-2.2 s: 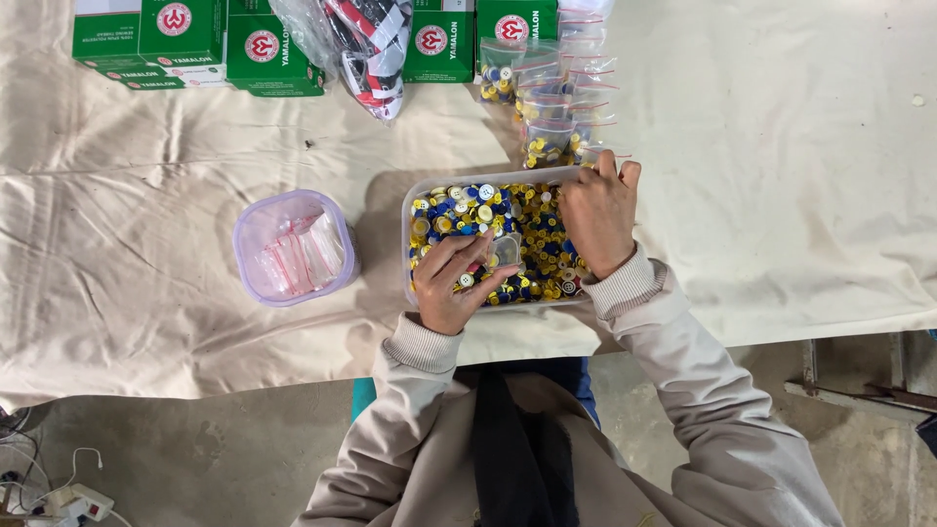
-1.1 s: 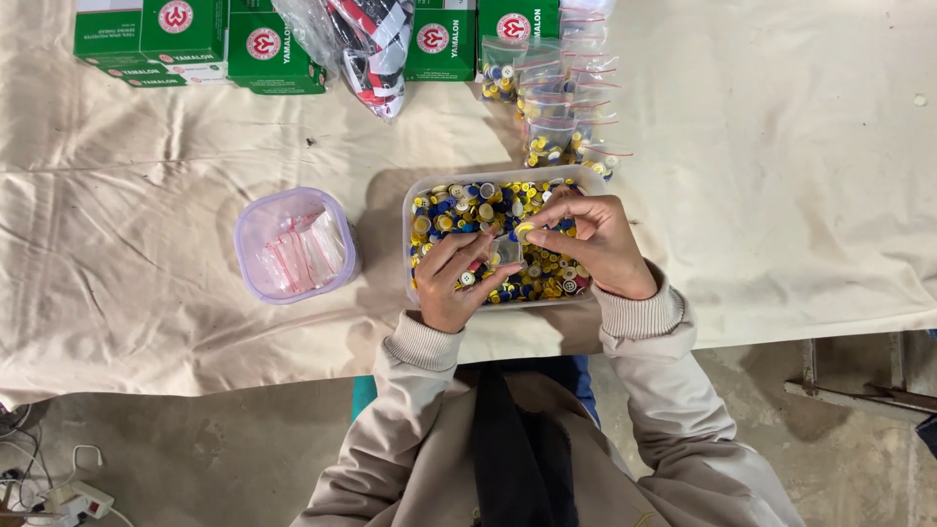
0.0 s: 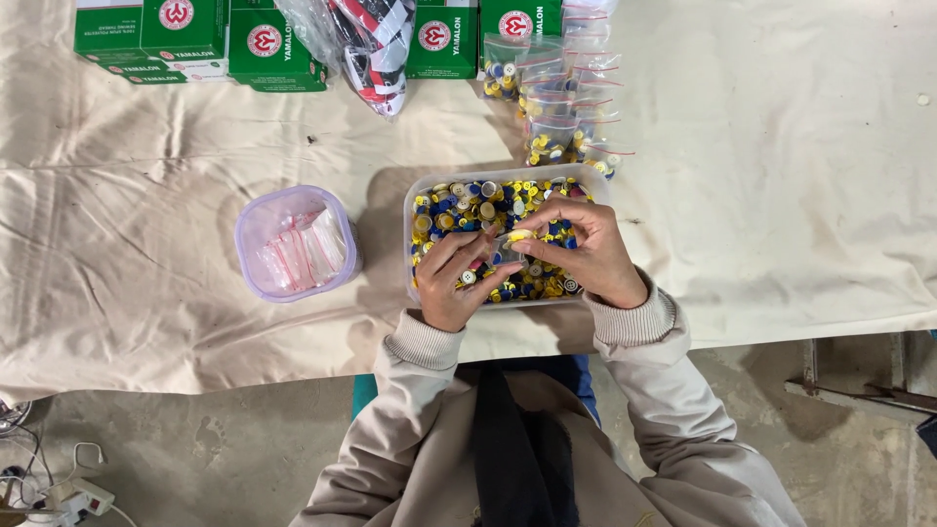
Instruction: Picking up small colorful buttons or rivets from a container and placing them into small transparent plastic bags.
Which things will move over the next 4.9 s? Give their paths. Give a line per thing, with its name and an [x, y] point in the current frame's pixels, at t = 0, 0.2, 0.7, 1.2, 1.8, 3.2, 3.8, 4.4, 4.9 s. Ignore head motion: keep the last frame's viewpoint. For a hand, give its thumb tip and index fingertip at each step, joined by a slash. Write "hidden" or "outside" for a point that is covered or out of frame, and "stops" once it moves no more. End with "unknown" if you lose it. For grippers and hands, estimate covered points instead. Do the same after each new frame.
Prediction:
pale yellow button: [518, 236] [520, 241] [521, 244] [509, 240] hidden [497, 258] stops
right hand: [513, 247]/[514, 227] [514, 250]/[515, 233] [514, 252]/[519, 237] [519, 238]/[515, 232] [523, 241]/[520, 238] [540, 232]/[535, 228] [539, 223]/[532, 212] [520, 268]/[526, 265] [556, 227]/[555, 211]

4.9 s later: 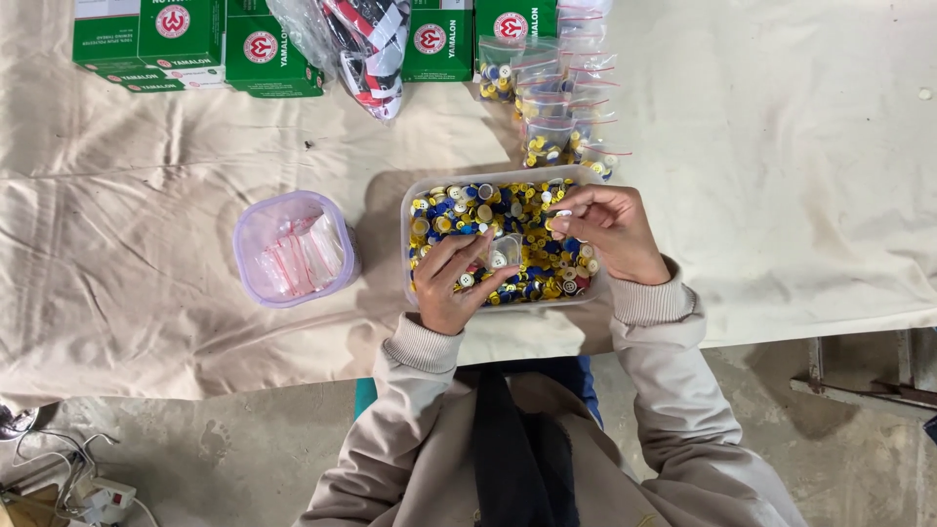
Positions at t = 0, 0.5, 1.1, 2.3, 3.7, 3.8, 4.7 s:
small white button: [564, 215] [529, 233] [525, 240] hidden hidden hidden hidden
right hand: [553, 227]/[552, 212] [519, 243]/[520, 227] [516, 246]/[517, 233] [536, 224]/[531, 212] [521, 245]/[520, 236] [525, 243]/[524, 231] [546, 218]/[544, 197]

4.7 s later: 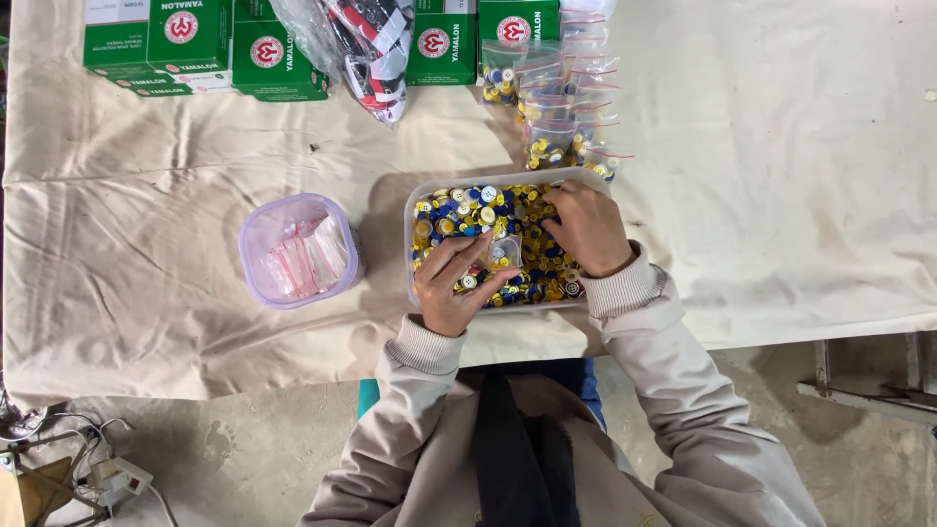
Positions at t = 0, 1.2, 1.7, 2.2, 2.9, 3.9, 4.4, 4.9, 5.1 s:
blue and white button: hidden [542, 228] [517, 247] hidden hidden hidden hidden hidden hidden
blue button: hidden hidden hidden hidden hidden [540, 224] [522, 240] stops
right hand: [548, 219]/[547, 198] [539, 240]/[536, 230] [516, 256]/[513, 242] [521, 243]/[510, 237] [541, 226]/[532, 217] [543, 229]/[537, 219] [522, 247]/[521, 234] [519, 251]/[513, 241] [516, 247]/[512, 238]

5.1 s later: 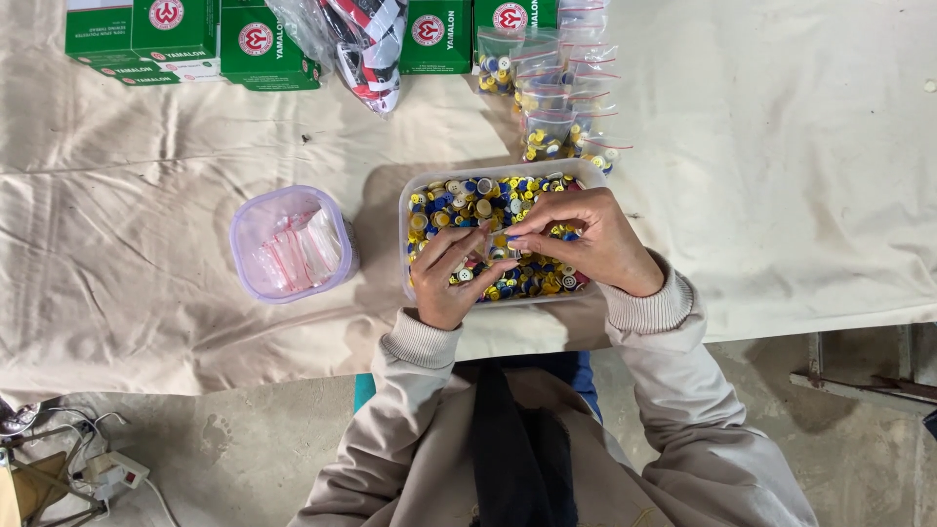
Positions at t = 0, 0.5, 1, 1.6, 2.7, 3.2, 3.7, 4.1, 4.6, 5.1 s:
dark blue and white button: hidden hidden hidden hidden [525, 226] [518, 236] [513, 237] [495, 246] stops
right hand: [513, 242]/[509, 232] [509, 237]/[505, 231] [554, 185]/[547, 181] [536, 212]/[536, 206] [521, 238]/[520, 219] [520, 244]/[512, 229] [512, 246]/[510, 229] [532, 213]/[528, 205] [530, 225]/[528, 221] [529, 221]/[528, 221]

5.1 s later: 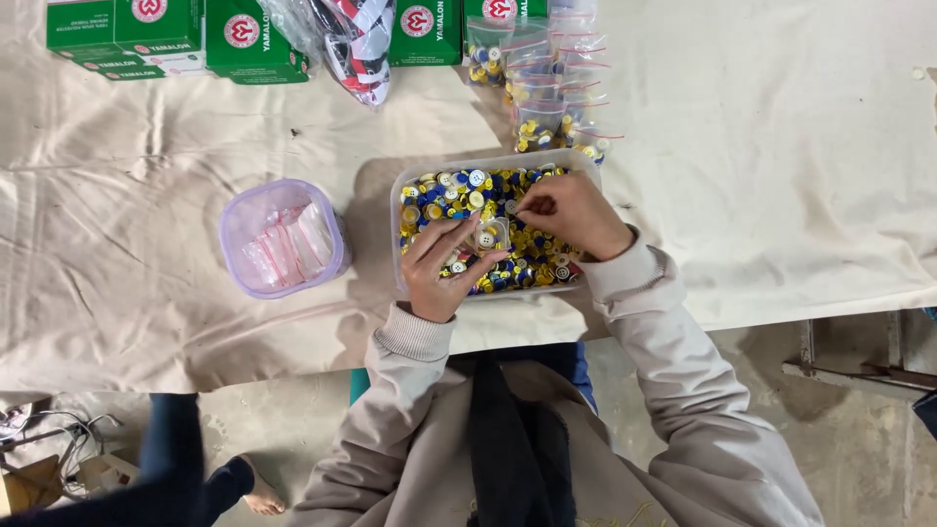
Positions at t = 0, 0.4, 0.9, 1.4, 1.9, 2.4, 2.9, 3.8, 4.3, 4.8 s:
small clear zip bag: [492, 236] [490, 234] [491, 234] [438, 224] [476, 229] [479, 218] [506, 209] [504, 226] [503, 227] [499, 211]
small translucent button: [511, 208] [499, 223] hidden hidden hidden hidden hidden hidden hidden hidden
large white button: hidden hidden hidden hidden [514, 211] [515, 217] [515, 223] stops
left hand: [498, 246]/[475, 212] [501, 245]/[478, 214] [499, 246]/[476, 210] [439, 236]/[426, 208] [496, 235]/[466, 206] [494, 228]/[467, 174] [511, 236]/[510, 219] [494, 200]/[501, 188] [498, 217]/[506, 211] [508, 206]/[514, 206]
right hand: [520, 212]/[520, 212] [502, 227]/[501, 216] [515, 192]/[512, 179] [523, 213]/[524, 208] [524, 215]/[518, 213] [496, 224]/[487, 214] [516, 208]/[523, 163] [513, 213]/[510, 199] [509, 219]/[509, 202] [508, 199]/[506, 195]

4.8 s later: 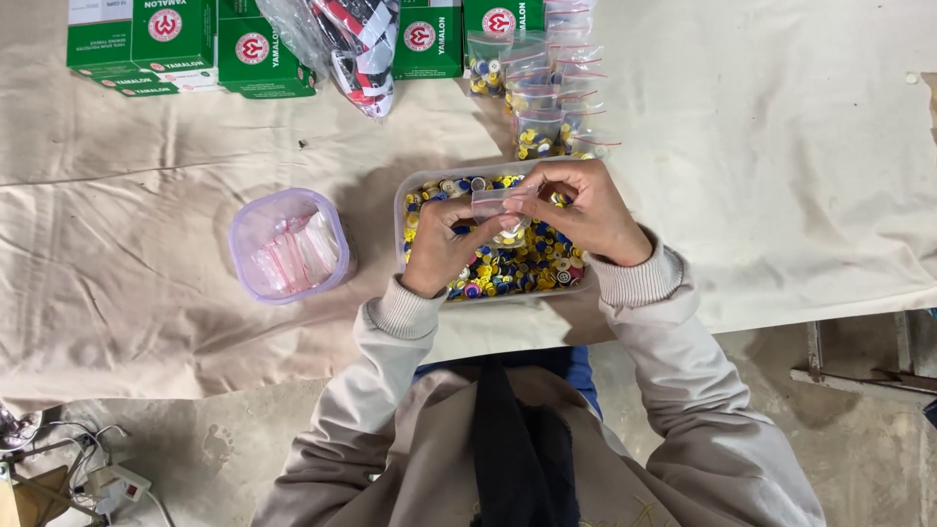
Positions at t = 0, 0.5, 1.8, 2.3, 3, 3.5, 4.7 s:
small clear zip bag: [502, 215] [485, 76] [480, 82] [489, 81] stops
small clear zip bag: hidden hidden hidden [244, 231] [485, 204] [484, 215] [505, 249]
left hand: [511, 210]/[516, 211] [288, 257]/[249, 254] [283, 245]/[278, 250] [255, 221]/[236, 194] [467, 220]/[461, 190] [479, 233]/[476, 196] [504, 252]/[501, 250]
right hand: [511, 204]/[509, 200] [486, 58]/[490, 63] [443, 91]/[451, 84] [469, 167]/[467, 163] [499, 229]/[527, 186] [489, 235]/[510, 217] [519, 246]/[516, 247]

